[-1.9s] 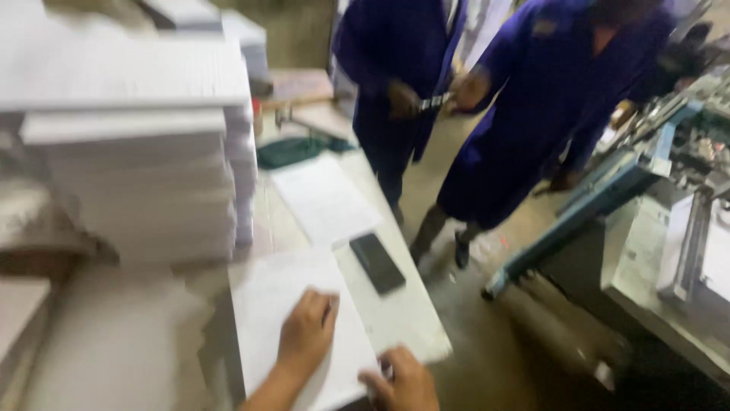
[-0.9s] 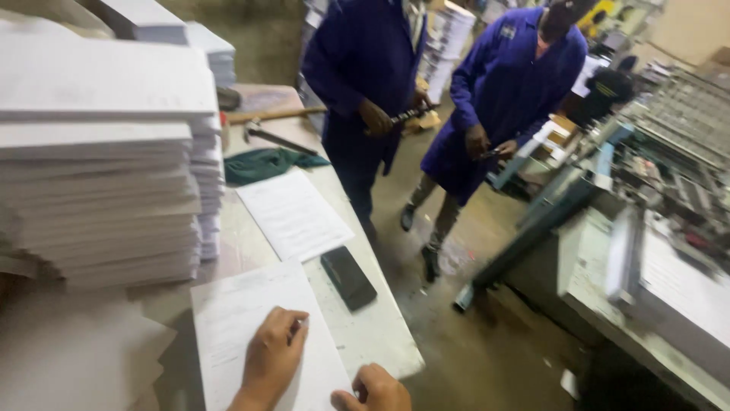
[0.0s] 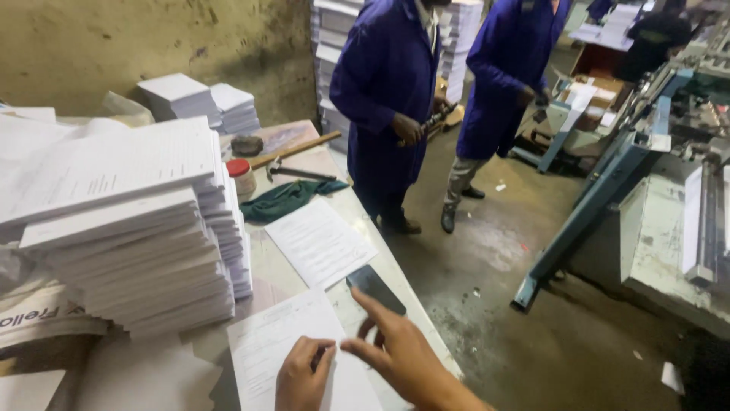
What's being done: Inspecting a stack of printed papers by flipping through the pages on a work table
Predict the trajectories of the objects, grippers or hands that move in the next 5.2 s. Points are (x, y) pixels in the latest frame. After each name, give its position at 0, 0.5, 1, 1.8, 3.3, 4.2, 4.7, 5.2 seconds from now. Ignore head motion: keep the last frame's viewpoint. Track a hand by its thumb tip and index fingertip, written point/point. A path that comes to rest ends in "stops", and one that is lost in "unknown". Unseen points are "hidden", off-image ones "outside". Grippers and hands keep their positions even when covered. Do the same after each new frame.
left hand: (333, 350)/(333, 346) (332, 348)/(336, 344) (336, 367)/(337, 348) (323, 360)/(326, 349) (321, 357)/(324, 348) (310, 346)/(304, 328) (308, 358)/(276, 318) (316, 363)/(265, 318)
right hand: (343, 344)/(351, 289) (388, 398)/(392, 400) (381, 410)/outside outside outside outside outside outside

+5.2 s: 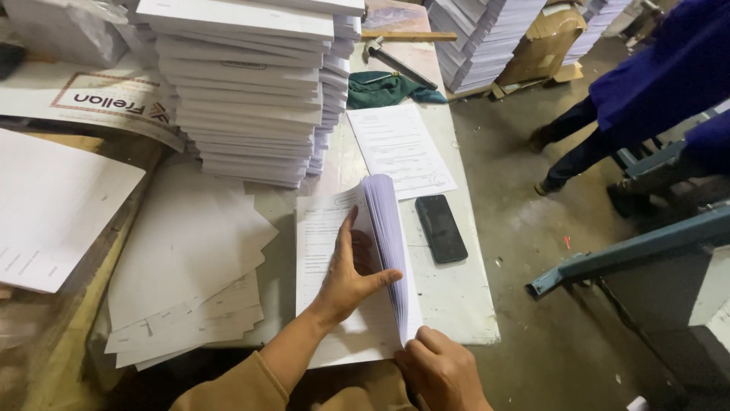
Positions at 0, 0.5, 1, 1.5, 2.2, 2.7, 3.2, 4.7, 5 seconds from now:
left hand: (399, 274)/(352, 206) (396, 273)/(353, 207) (395, 273)/(353, 207) (394, 270)/(357, 207) (384, 265)/(329, 206) (378, 258)/(388, 255) (398, 270)/(375, 259) (383, 262)/(380, 255) (370, 263)/(346, 207)
right hand: (406, 347)/(417, 370) (407, 348)/(418, 370) (409, 346)/(418, 370) (407, 346)/(422, 368) (402, 344)/(423, 360) (404, 344)/(417, 357) (417, 351)/(423, 372) (407, 349)/(422, 355) (405, 344)/(422, 355)

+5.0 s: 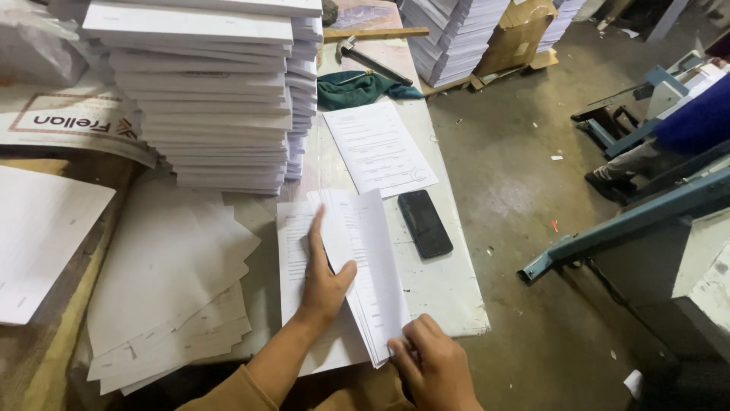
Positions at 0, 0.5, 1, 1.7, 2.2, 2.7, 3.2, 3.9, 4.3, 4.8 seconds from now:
left hand: (352, 263)/(323, 208) (376, 265)/(356, 254) (374, 263)/(355, 255) (355, 262)/(334, 232) (377, 266)/(355, 245) (374, 264)/(351, 245) (358, 264)/(339, 209) (375, 263)/(341, 217) (374, 263)/(341, 218) (360, 263)/(327, 203)
right hand: (392, 341)/(409, 350) (400, 347)/(403, 363) (406, 348)/(402, 363) (395, 342)/(415, 346) (397, 346)/(405, 362) (398, 343)/(402, 363) (390, 341)/(412, 344) (392, 340)/(406, 361) (393, 342)/(408, 361) (399, 334)/(416, 346)

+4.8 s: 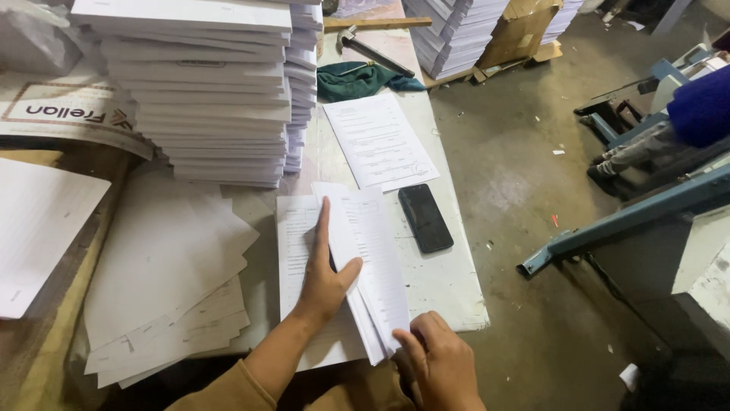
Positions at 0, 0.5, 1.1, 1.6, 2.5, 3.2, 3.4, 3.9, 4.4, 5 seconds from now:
left hand: (359, 261)/(326, 199) (377, 263)/(345, 213) (375, 262)/(344, 213) (354, 262)/(355, 216) (376, 263)/(346, 217) (376, 261)/(351, 216) (380, 265)/(350, 214) (378, 264)/(348, 214) (359, 263)/(360, 216) (376, 263)/(348, 213)
right hand: (399, 332)/(416, 343) (384, 342)/(406, 358) (387, 340)/(404, 358) (391, 335)/(408, 346) (386, 342)/(406, 356) (388, 342)/(405, 354) (389, 339)/(403, 356) (390, 338)/(405, 356) (391, 337)/(410, 345) (386, 339)/(396, 357)

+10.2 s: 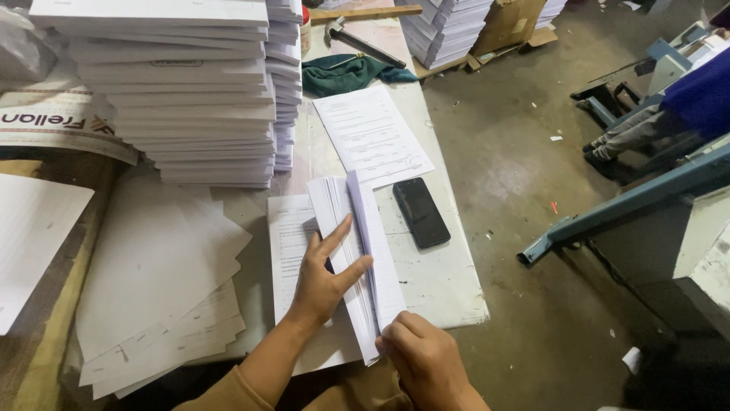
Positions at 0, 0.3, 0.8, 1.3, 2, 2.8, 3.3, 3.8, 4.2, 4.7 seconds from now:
left hand: (369, 260)/(349, 215) (376, 265)/(344, 211) (373, 262)/(343, 212) (370, 262)/(340, 212) (352, 260)/(359, 224) (357, 259)/(359, 230) (378, 266)/(345, 213) (376, 269)/(343, 212) (373, 267)/(341, 213) (371, 266)/(337, 215)
right hand: (383, 335)/(394, 349) (380, 335)/(391, 351) (381, 335)/(393, 349) (383, 336)/(394, 350) (411, 333)/(416, 337) (389, 335)/(404, 343) (380, 342)/(396, 354) stops

